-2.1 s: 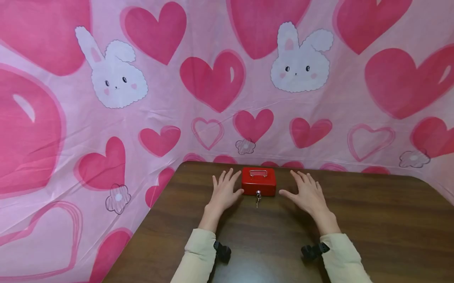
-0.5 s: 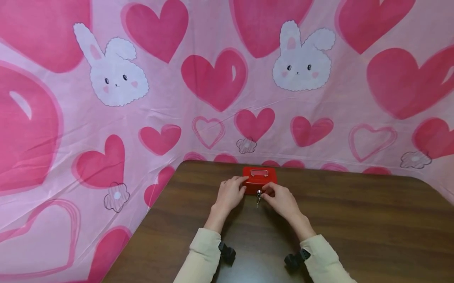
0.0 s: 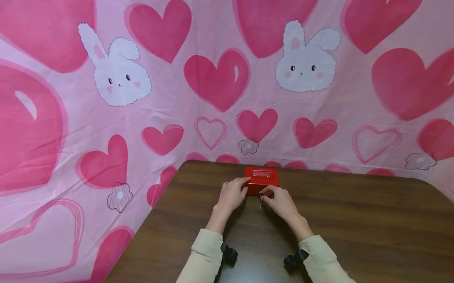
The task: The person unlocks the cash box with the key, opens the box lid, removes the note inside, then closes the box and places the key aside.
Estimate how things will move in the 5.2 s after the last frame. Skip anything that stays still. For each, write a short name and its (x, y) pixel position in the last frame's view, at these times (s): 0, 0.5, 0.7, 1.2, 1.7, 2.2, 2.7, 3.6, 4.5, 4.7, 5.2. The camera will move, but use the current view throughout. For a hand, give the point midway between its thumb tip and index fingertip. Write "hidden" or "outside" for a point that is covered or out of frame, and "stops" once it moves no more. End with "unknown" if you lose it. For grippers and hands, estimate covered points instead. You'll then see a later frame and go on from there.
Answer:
right hand: (263, 197) (262, 198) (262, 198) (263, 199) (264, 199) (265, 197) (271, 188) (282, 187) (278, 193) stops

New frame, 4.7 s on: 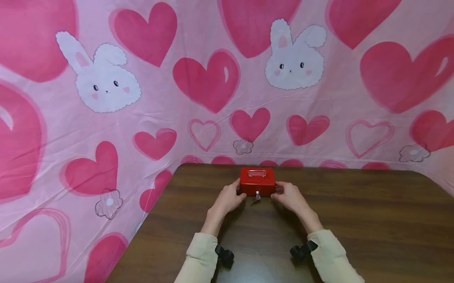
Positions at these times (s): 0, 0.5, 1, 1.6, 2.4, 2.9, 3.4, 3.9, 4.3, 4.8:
right hand: (273, 191) (272, 188) (272, 186) (271, 181) (272, 172) (272, 164) (272, 158) (272, 156) (273, 160) (276, 174)

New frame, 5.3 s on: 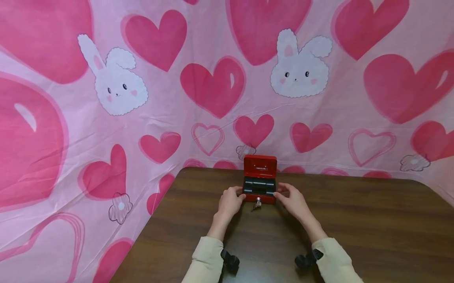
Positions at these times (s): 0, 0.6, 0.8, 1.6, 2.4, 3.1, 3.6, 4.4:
black plastic coin tray: (260, 186) (260, 186) (260, 186) (260, 186) (260, 186) (264, 185) (274, 181) (287, 181)
right hand: (278, 190) (277, 193) (276, 194) (276, 193) (273, 194) (278, 190) (289, 187) (305, 187)

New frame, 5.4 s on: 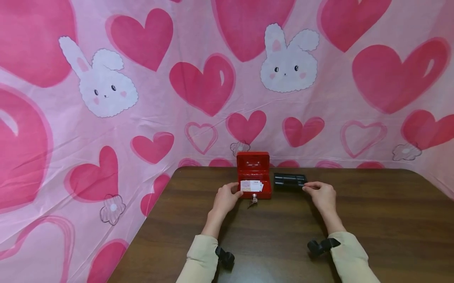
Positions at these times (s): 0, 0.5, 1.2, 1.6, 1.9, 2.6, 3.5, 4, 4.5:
right hand: (306, 187) (305, 186) (304, 182) (297, 179) (288, 179) (270, 182) (259, 186) (258, 186) (255, 184)

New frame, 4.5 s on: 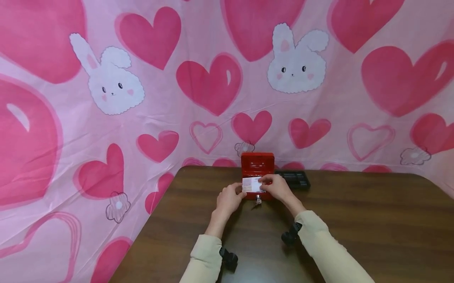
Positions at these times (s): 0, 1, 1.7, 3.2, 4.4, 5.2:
folded pale pink banknote: (253, 185) (268, 175) (281, 181) (290, 198) stops
right hand: (260, 185) (276, 174) (290, 176) (299, 192) (286, 184) (268, 183)

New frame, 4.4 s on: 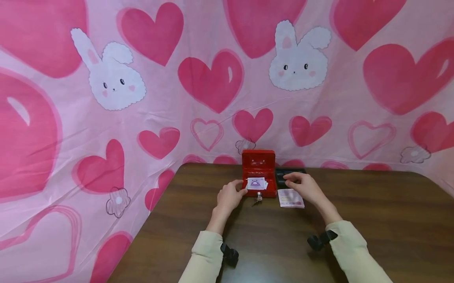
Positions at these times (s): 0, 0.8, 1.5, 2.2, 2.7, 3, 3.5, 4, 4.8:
folded purple banknote: (256, 183) (256, 183) (256, 184) (251, 183) (251, 184) (251, 184) (256, 178) (265, 176) (285, 180)
right hand: (286, 181) (269, 181) (264, 183) (258, 182) (254, 182) (254, 182) (261, 175) (272, 173) (294, 177)

